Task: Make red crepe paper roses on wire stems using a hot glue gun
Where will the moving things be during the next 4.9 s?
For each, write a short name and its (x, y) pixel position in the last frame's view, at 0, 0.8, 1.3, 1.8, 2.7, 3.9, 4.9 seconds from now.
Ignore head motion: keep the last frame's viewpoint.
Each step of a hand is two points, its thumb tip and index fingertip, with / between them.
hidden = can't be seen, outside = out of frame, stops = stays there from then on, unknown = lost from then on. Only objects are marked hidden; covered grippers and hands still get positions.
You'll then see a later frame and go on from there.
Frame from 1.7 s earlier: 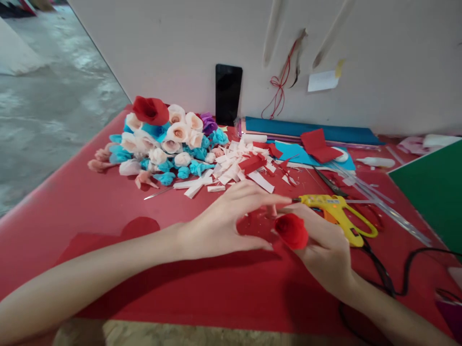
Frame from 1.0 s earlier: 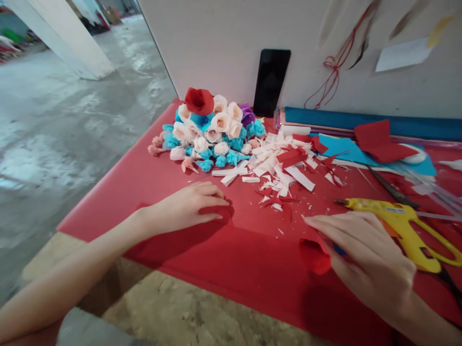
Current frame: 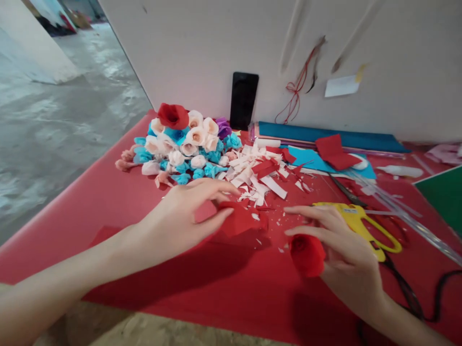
red crepe paper rose on wire stem: (307, 254) (330, 237) (317, 231) (314, 229) (304, 216) (269, 258) (260, 264)
red crepe paper petal: (235, 220) (308, 226) (300, 229) (291, 238) (301, 224) hidden hidden
left hand: (227, 208)/(234, 195) (315, 231)/(354, 240) (325, 255)/(352, 226) (328, 252)/(352, 232) (320, 239)/(335, 244) (274, 270)/(289, 253) (268, 271)/(272, 265)
right hand: (297, 235)/(289, 240) (302, 241)/(310, 247) (309, 242)/(311, 246) (306, 242)/(305, 242) (304, 249)/(309, 256) (283, 269)/(296, 277) (282, 271)/(283, 272)

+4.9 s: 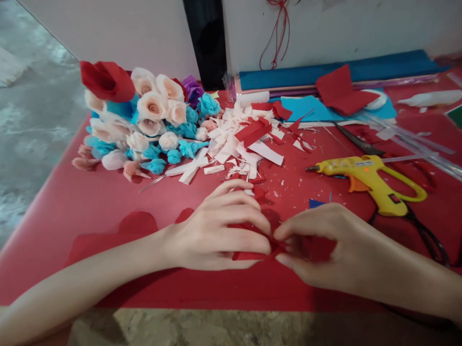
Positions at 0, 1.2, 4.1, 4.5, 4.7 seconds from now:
red crepe paper rose on wire stem: (253, 252) (253, 238) (245, 213) stops
left hand: (262, 259)/(266, 251) (259, 246)/(263, 236) (263, 220)/(256, 212) stops
right hand: (280, 256)/(282, 256) (284, 200)/(296, 215) (286, 214)/(281, 222) (294, 215)/(292, 216) (295, 209)/(294, 209)

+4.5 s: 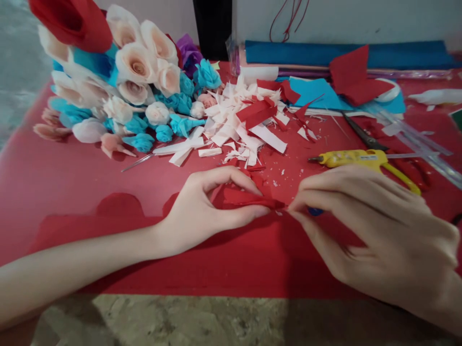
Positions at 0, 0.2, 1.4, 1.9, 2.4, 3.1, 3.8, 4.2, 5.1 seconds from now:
red crepe paper rose on wire stem: (244, 200) (244, 200) (246, 198) (248, 199) (247, 202) (247, 201) (250, 221) (250, 221) (249, 205)
left hand: (265, 210)/(255, 199) (267, 211)/(256, 199) (268, 209)/(259, 200) (268, 210)/(259, 201) (267, 213)/(259, 203) (267, 212)/(259, 202) (269, 227)/(265, 222) (268, 227)/(264, 222) (267, 217)/(259, 205)
right hand: (301, 205)/(299, 206) (305, 199)/(303, 199) (299, 208)/(300, 210) (303, 200)/(291, 193) (292, 212)/(282, 211) (309, 198)/(310, 200) (289, 222)/(281, 219) (300, 219)/(282, 215) (301, 214)/(293, 213)

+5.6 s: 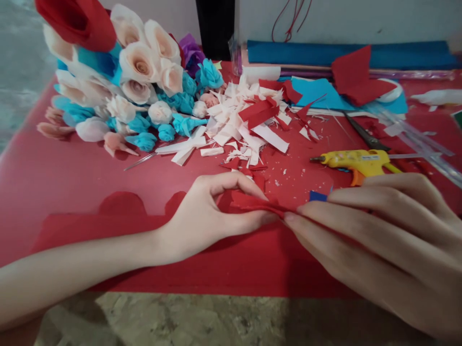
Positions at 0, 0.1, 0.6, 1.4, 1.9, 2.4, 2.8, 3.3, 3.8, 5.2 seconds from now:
red crepe paper rose on wire stem: (254, 203) (253, 201) (253, 198) (254, 197) (264, 259) (261, 242) (240, 203) (145, 103) (215, 170) (249, 243)
left hand: (273, 216)/(267, 206) (272, 214)/(266, 204) (273, 209)/(263, 200) (275, 209)/(265, 201) (268, 253)/(272, 254) (261, 241)/(273, 240) (250, 206)/(256, 200) (184, 125)/(167, 101) (233, 186)/(233, 177) (258, 246)/(265, 254)

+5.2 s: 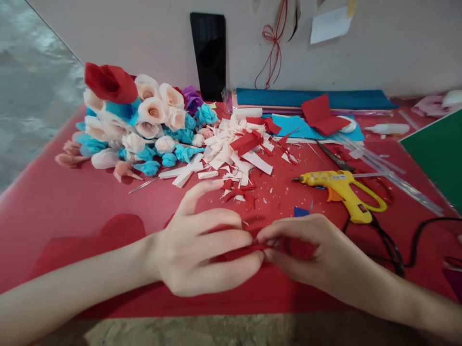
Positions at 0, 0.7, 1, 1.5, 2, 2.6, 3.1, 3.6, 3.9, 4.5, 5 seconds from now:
red crepe paper rose on wire stem: (238, 252) (239, 253) (238, 254) (237, 256) (238, 253) (239, 239) (239, 245) stops
left hand: (245, 252)/(251, 260) (245, 250)/(251, 260) (242, 256)/(251, 265) (244, 255)/(248, 268) (240, 251)/(248, 259) (237, 242)/(246, 238) (246, 244)/(252, 237) (246, 245)/(252, 236) stops
right hand: (267, 251)/(258, 253) (265, 253)/(259, 258) (264, 254)/(258, 258) (268, 255)/(258, 254) (266, 252)/(258, 251) (283, 225)/(275, 226) (290, 225)/(283, 227) (288, 213)/(283, 218) (290, 206)/(282, 220) (286, 219)/(284, 226) (278, 226)/(276, 221)

